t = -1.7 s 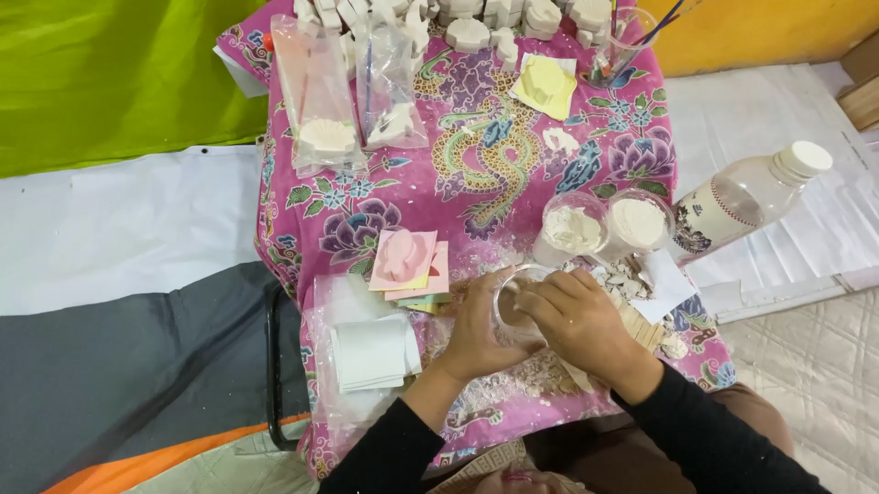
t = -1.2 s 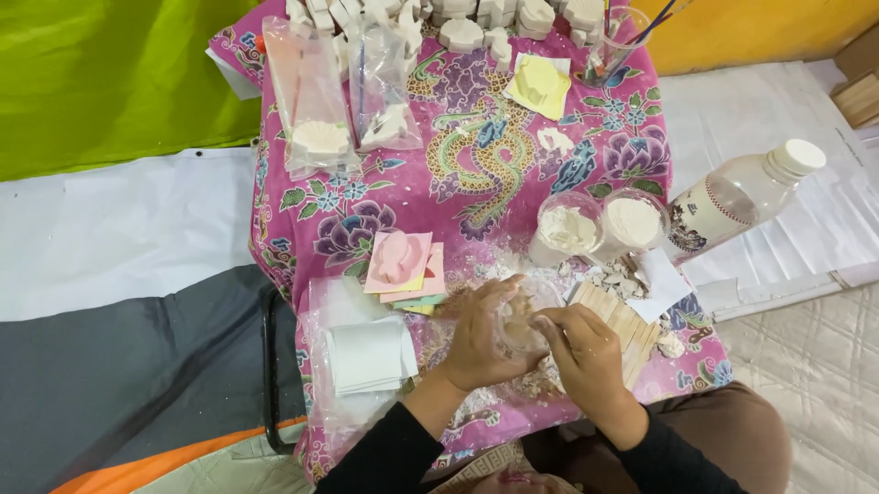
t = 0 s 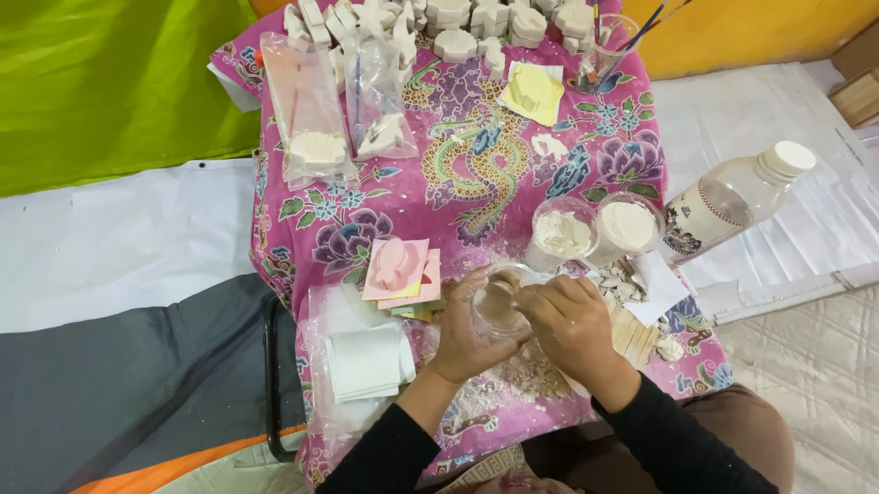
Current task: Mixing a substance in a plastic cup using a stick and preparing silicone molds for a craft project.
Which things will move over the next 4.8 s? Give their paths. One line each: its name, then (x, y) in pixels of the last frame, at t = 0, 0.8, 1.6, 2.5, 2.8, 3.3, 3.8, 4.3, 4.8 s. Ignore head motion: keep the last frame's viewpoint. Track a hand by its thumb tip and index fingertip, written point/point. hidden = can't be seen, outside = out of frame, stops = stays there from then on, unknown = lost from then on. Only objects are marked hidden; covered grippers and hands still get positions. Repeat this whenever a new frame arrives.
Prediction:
clear plastic mixing cup: (504, 301) (505, 290) (508, 332) (518, 351) (513, 344) (517, 342) (518, 341) (518, 339) (513, 334)
wooden stirring stick: (507, 287) (509, 276) hidden (519, 350) (511, 344) (526, 340) (528, 325) (520, 333) (513, 341)
left hand: (531, 337)/(487, 280) (523, 333)/(504, 264) (516, 382)/(516, 301) (520, 395)/(527, 317) (527, 393)/(524, 349) (522, 391)/(522, 314) (522, 390)/(526, 312) (525, 389)/(520, 308) (532, 377)/(516, 328)
right hand: (523, 299)/(518, 301) (521, 280)/(521, 281) (514, 352)/(507, 350) (539, 351)/(533, 356) (547, 358)/(524, 359) (548, 346)/(542, 352) (545, 349)/(544, 356) (540, 342)/(535, 344) (524, 351)/(513, 350)

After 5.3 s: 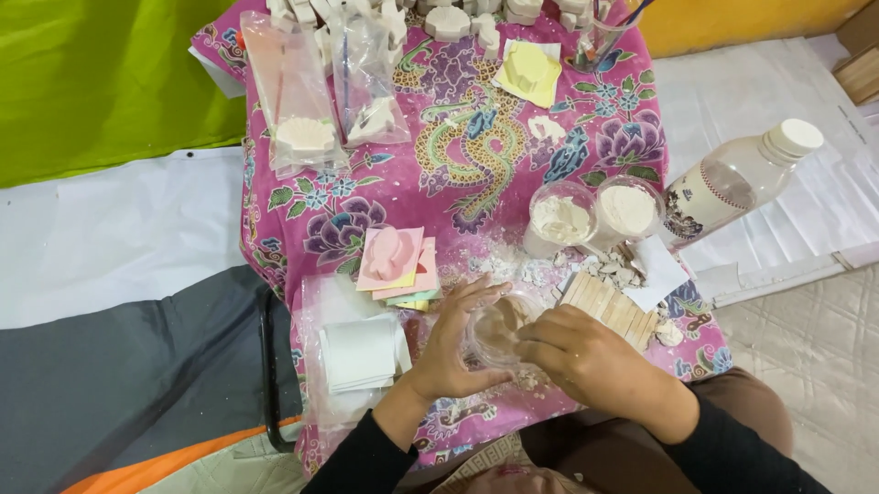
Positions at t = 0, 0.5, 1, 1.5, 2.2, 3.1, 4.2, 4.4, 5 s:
wooden stirring stick: (512, 321) (523, 329) (520, 345) (528, 322) (511, 316) (502, 304) (499, 321) (497, 306) (495, 321)
left hand: (516, 373)/(498, 293) (523, 388)/(507, 315) (523, 385)/(504, 313) (524, 386)/(505, 310) (518, 374)/(497, 301) (520, 365)/(489, 295) (520, 360)/(485, 289) stops
right hand: (528, 354)/(518, 353) (538, 338)/(537, 333) (539, 350)/(535, 346) (546, 361)/(536, 365) (527, 351)/(515, 344) (513, 327)/(507, 327) (512, 330)/(513, 332) (522, 313)/(509, 319) (510, 329)/(513, 330)

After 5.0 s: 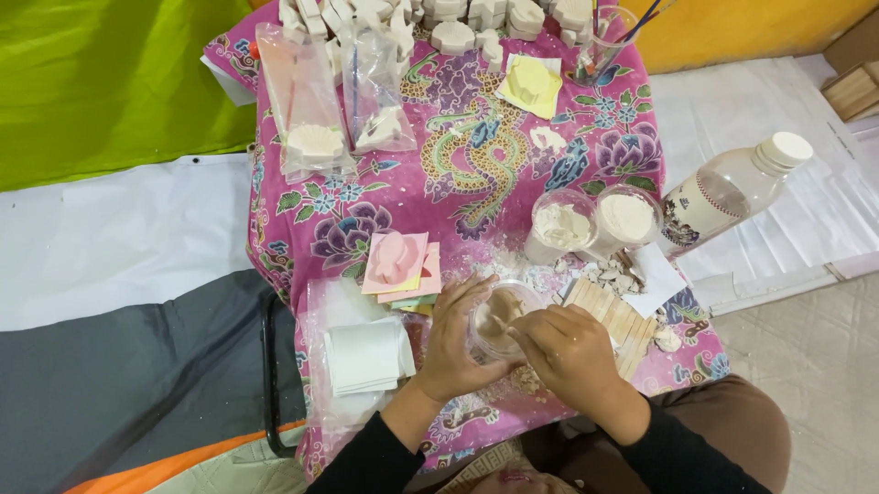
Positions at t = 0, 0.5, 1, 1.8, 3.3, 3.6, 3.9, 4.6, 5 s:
wooden stirring stick: (500, 322) (502, 328) (511, 322) (501, 327) (511, 321) (516, 322) (504, 323) (514, 331) (517, 328)
left hand: (526, 361)/(490, 292) (525, 368)/(497, 296) (528, 376)/(501, 304) (527, 370)/(500, 298) (527, 373)/(499, 299) (532, 379)/(505, 305) (529, 376)/(505, 301) stops
right hand: (514, 330)/(518, 332) (523, 359)/(508, 353) (533, 338)/(523, 345) (519, 333)/(511, 333) (537, 342)/(521, 334) (527, 337)/(531, 340) (525, 333)/(521, 332) (536, 360)/(515, 358) (536, 361)/(519, 359)

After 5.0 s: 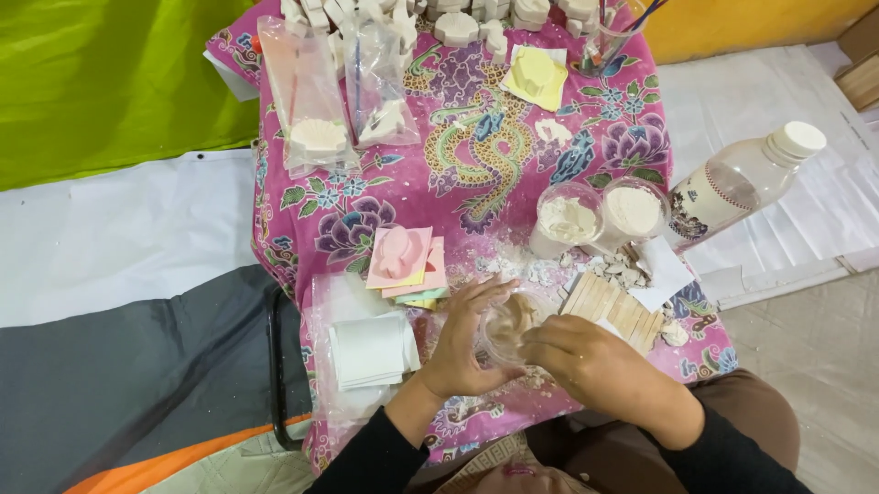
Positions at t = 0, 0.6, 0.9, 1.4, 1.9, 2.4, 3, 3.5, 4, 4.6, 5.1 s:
clear plastic mixing cup: (512, 327) (513, 327) (514, 328) (515, 325) (516, 321) (518, 324) (524, 329) (521, 326) (511, 310) (507, 303) (505, 306)
wooden stirring stick: (522, 322) (522, 319) (526, 324) (535, 320) (529, 323) (530, 327) (546, 332) (534, 312) (518, 309) (502, 314) (494, 313)
left hand: (531, 372)/(506, 291) (532, 374)/(513, 295) (532, 374)/(512, 292) (530, 370)/(509, 290) (536, 366)/(502, 291) (544, 368)/(508, 296) (541, 376)/(517, 297) (543, 371)/(516, 297) (533, 360)/(504, 284) (528, 349)/(489, 270) (534, 348)/(493, 277)
right hand: (541, 356)/(523, 354) (548, 331)/(536, 332) (557, 343)/(537, 340) (562, 328)/(546, 328) (560, 337)/(543, 333) (556, 347)/(542, 347) (590, 345)/(577, 358) (574, 336)/(565, 347) (542, 337)/(550, 344) (520, 315)/(529, 327) (508, 305)/(515, 313)

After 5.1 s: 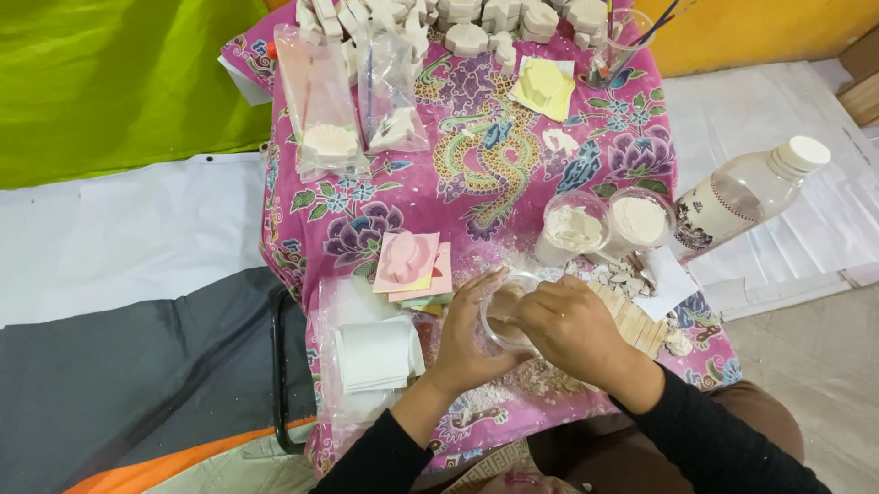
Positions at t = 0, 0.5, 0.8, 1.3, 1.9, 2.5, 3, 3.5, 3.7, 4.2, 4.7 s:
clear plastic mixing cup: (512, 312) (522, 334) (522, 330) (518, 330) (515, 326) (517, 323) (519, 326) (519, 322) (518, 323) (523, 330) (514, 291)
wooden stirring stick: (501, 318) (530, 321) (524, 333) (525, 327) (515, 332) (534, 320) (529, 320) (516, 319) (522, 325) (534, 327) (546, 307)
left hand: (540, 354)/(501, 283) (547, 378)/(524, 307) (544, 366)/(514, 310) (546, 370)/(513, 311) (538, 362)/(506, 305) (542, 356)/(508, 299) (541, 359)/(510, 300) (542, 359)/(506, 289) (541, 360)/(510, 292) (549, 370)/(523, 307) (537, 328)/(492, 265)
right hand: (515, 311)/(522, 319) (545, 345)/(537, 340) (537, 348)/(527, 347) (536, 341)/(540, 337) (538, 342)/(525, 341) (546, 326)/(549, 318) (540, 321)/(541, 320) (530, 330)/(524, 330) (539, 356)/(535, 346) (554, 329)/(547, 333) (546, 306)/(560, 276)

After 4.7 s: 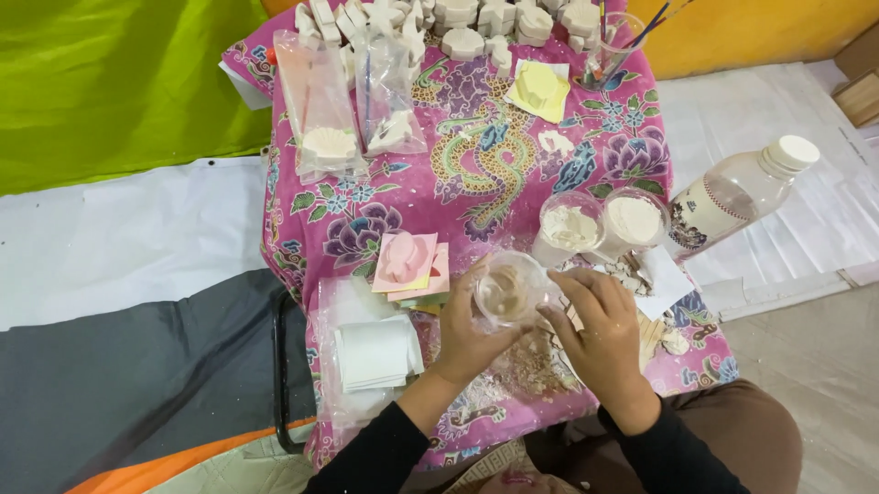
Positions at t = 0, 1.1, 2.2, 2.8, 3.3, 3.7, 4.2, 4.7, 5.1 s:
clear plastic mixing cup: (510, 290) (505, 248) stops
wooden stirring stick: (541, 305) (539, 333) (536, 359) stops
yellow silicone mold: (427, 309) (427, 309) (402, 291) (416, 326) (420, 362) (417, 369) (391, 367) (357, 311) (344, 288)
pink star silicone mold: (435, 274) (435, 274) (435, 274) (435, 274) (435, 274) (435, 274) (423, 293) (425, 268) (411, 261)
green silicone mold: (429, 301) hidden (427, 280) (431, 313) stops
left hand: (532, 325)/(488, 264) (500, 303)/(476, 267) (376, 281)/(368, 278) (374, 307)/(366, 296) (399, 322)/(388, 316) (405, 350)/(393, 334) (368, 338)/(365, 317) (328, 296)/(319, 286) (316, 279)/(308, 272)
right hand: (541, 304)/(554, 274) (544, 348)/(542, 334) (442, 296)/(444, 300) (449, 331)/(453, 336) (444, 385)/(450, 396) (429, 405)/(440, 398) (440, 291)/(442, 272) (451, 266)/(437, 255) (455, 262)/(442, 245)

